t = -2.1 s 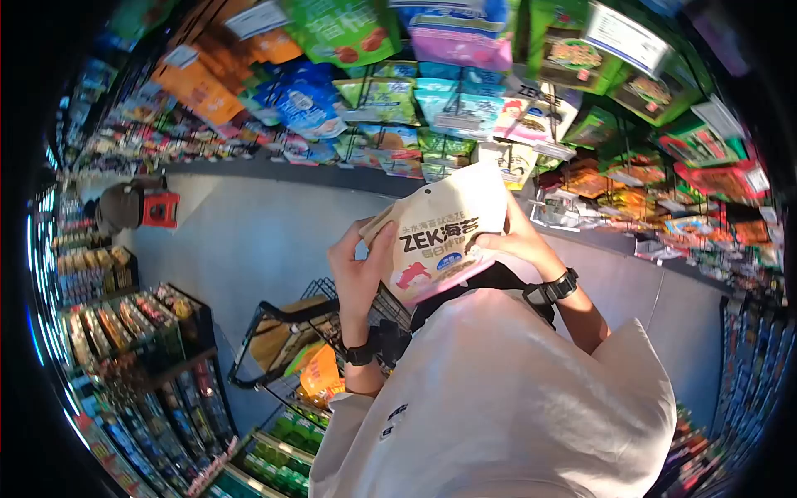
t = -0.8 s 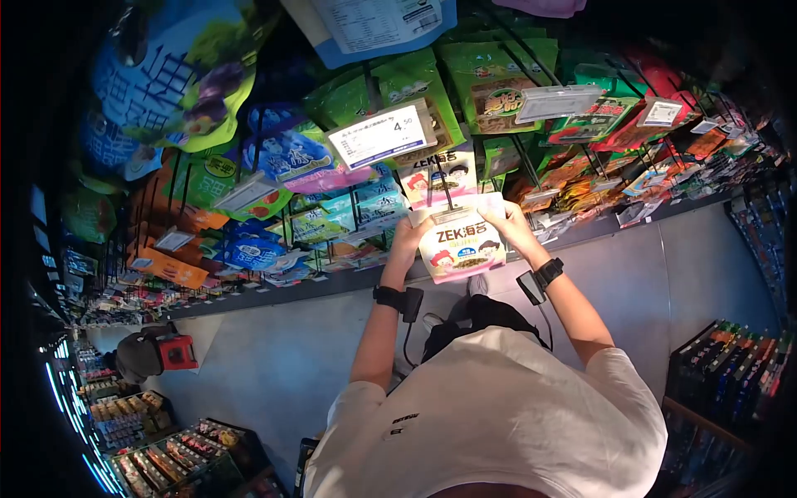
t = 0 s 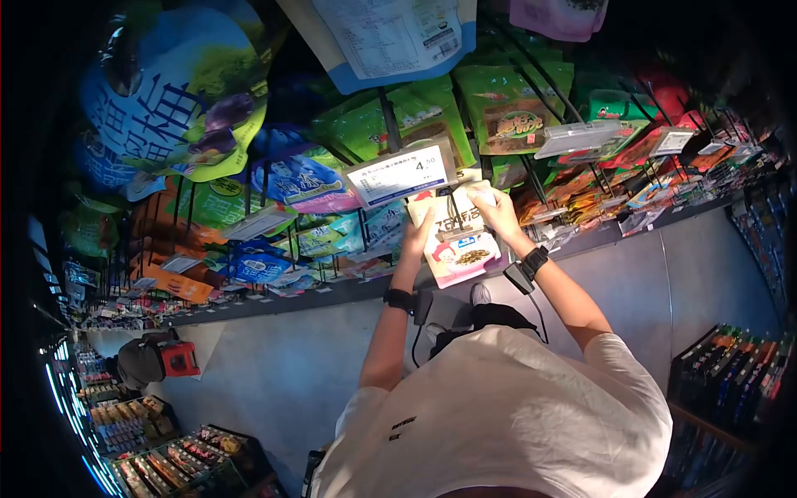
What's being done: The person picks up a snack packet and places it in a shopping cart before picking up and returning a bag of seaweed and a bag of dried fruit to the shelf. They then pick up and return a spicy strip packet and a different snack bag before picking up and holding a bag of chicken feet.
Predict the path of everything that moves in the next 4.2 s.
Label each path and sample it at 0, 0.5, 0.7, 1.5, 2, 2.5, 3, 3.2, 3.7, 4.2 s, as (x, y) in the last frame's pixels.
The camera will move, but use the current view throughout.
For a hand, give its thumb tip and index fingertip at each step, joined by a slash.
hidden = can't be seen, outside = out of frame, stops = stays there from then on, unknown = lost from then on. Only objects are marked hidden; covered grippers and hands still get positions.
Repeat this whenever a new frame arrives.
cream and pink ZEK seaweed bag: (456, 237) (452, 226) (451, 217) (442, 219) stops
orange dried fruit pouch: (377, 474) (377, 474) (377, 474) (377, 474) (377, 474) (382, 474) (382, 478) (378, 490) outside (288, 448)
left hand: (431, 211)/(429, 207) (436, 227)/(434, 226) (431, 225)/(429, 225) (382, 306)/(385, 306) (345, 483)/(345, 476) (389, 491)/(392, 488) outside outside outside (250, 476)/(248, 471)
right hand: (472, 197)/(471, 195) (473, 217)/(491, 192) (475, 225)/(503, 195) (483, 249)/(485, 258) (370, 337)/(374, 338) (302, 443)/(301, 437) (311, 473)/(312, 472) (306, 474)/(314, 474) (270, 480)/(263, 489) (280, 454)/(246, 451)

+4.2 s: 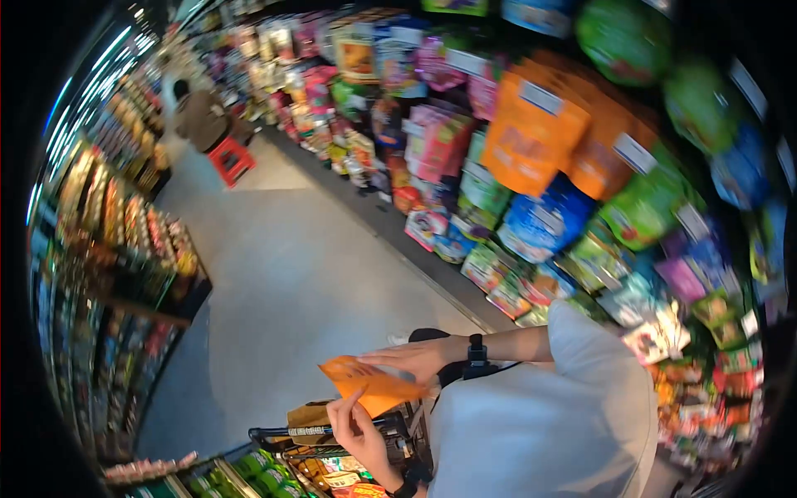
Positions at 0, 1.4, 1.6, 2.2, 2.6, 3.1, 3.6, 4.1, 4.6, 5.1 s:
orange dried fruit pouch: (371, 383) (599, 223) (583, 217) (573, 215) (576, 210) (595, 215) (598, 204) (601, 192) (603, 170) (594, 166)
left hand: (358, 402)/(360, 391) (623, 250)/(610, 213) (583, 212)/(579, 205) (572, 177)/(579, 173) (578, 169)/(589, 170) (587, 200)/(583, 186) (584, 199)/(579, 182) (590, 184)/(582, 168) (602, 186)/(593, 171) (587, 180)/(572, 148)
right hand: (413, 398)/(363, 358) (593, 270)/(608, 235) (603, 248)/(633, 218) (583, 252)/(583, 224) (585, 251)/(581, 226) (608, 244)/(611, 231) (613, 236)/(609, 225) (612, 227)/(611, 214) (617, 223)/(619, 218) (615, 245)/(621, 237)

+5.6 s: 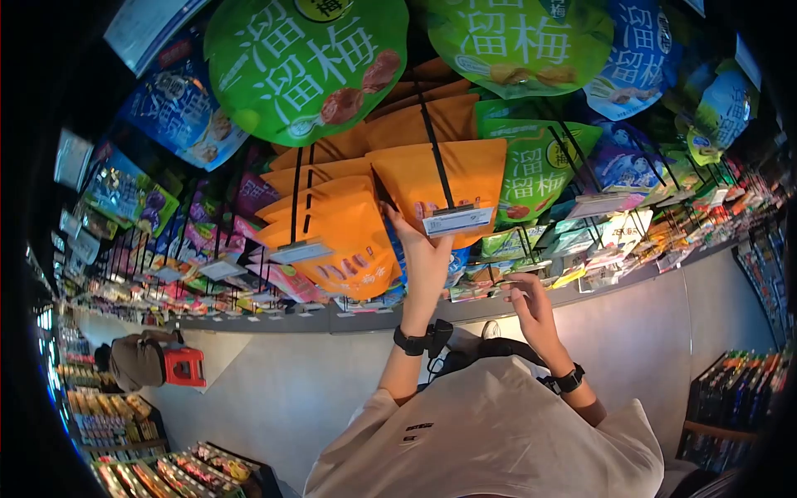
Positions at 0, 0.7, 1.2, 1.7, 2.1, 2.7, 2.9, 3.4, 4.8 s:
black and red snack bag with cream base: hidden hidden outside outside outside outside outside outside (637, 434)
left hand: (452, 226)/(392, 203) (493, 318)/(477, 309) outside outside outside outside outside outside (669, 423)/(669, 415)
right hand: (513, 292)/(510, 279) (524, 286)/(514, 284) (481, 444)/(476, 445) outside outside outside outside outside (620, 435)/(624, 434)

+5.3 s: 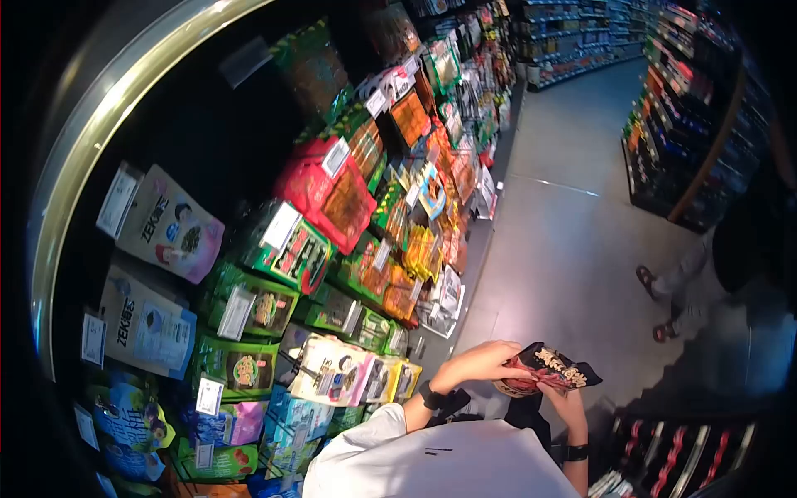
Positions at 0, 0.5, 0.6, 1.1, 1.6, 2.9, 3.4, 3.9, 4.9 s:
black and red snack bag with cream base: (545, 371) (587, 203) (566, 170) (543, 93) (570, 72) (538, 25) (531, 26) (517, 20) (515, 17)
left hand: (524, 376)/(522, 359) (574, 210)/(568, 208) (544, 164)/(536, 160) (535, 103)/(533, 104) (566, 75)/(566, 76) (533, 25)/(534, 27) (525, 25)/(526, 28) (515, 20)/(513, 24) (511, 19)/(511, 22)
right hand: (541, 385)/(546, 371) (595, 261)/(595, 244) (593, 245)/(591, 232) (570, 128)/(571, 125) (580, 87)/(579, 88) (568, 38)/(567, 40) (559, 26)/(557, 28) (546, 19)/(545, 21) (539, 19)/(538, 20)

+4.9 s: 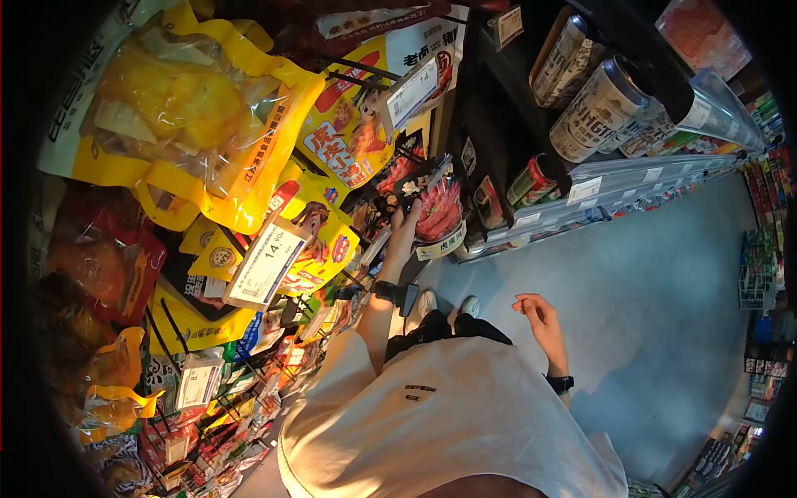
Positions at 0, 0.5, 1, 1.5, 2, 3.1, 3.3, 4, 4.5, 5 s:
black and red snack bag with cream base: (435, 209) (434, 206) (429, 200) (411, 178) (405, 183) hidden hidden hidden hidden hidden
left hand: (415, 201)/(419, 198) (417, 199)/(414, 196) (403, 189)/(402, 187) (391, 183)/(382, 186) (424, 222)/(426, 224) outside outside unknown
right hand: (527, 300)/(517, 298) (527, 301)/(516, 299) (527, 298)/(517, 296) (528, 298)/(519, 295) (553, 293)/(543, 291) (370, 471)/(371, 468) (343, 489)/(344, 487) outside outside outside

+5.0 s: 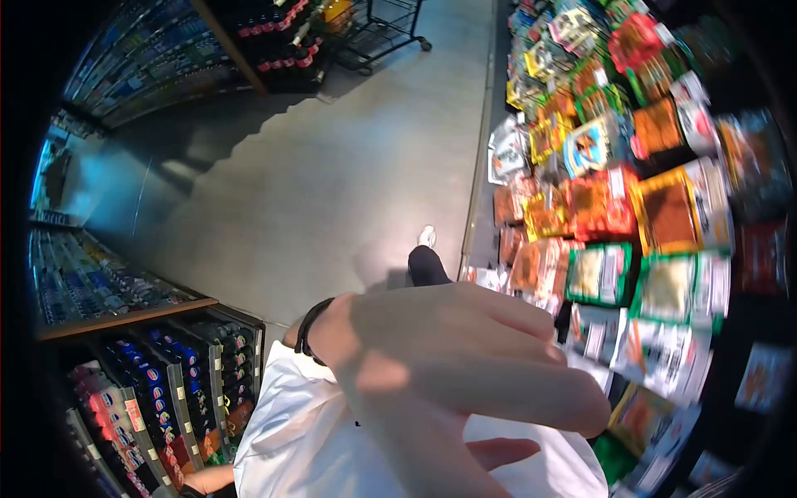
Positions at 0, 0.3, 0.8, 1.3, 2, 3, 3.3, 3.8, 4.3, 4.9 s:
green chicken feet bag: hidden hidden outside outside outside outside outside outside outside (387, 46)
left hand: (535, 420)/(573, 414) outside outside outside outside outside outside outside outside (386, 28)/(385, 36)
right hand: (484, 301)/(476, 294) (494, 147)/(487, 147) (434, 3)/(430, 7) outside outside outside outside outside outside outside

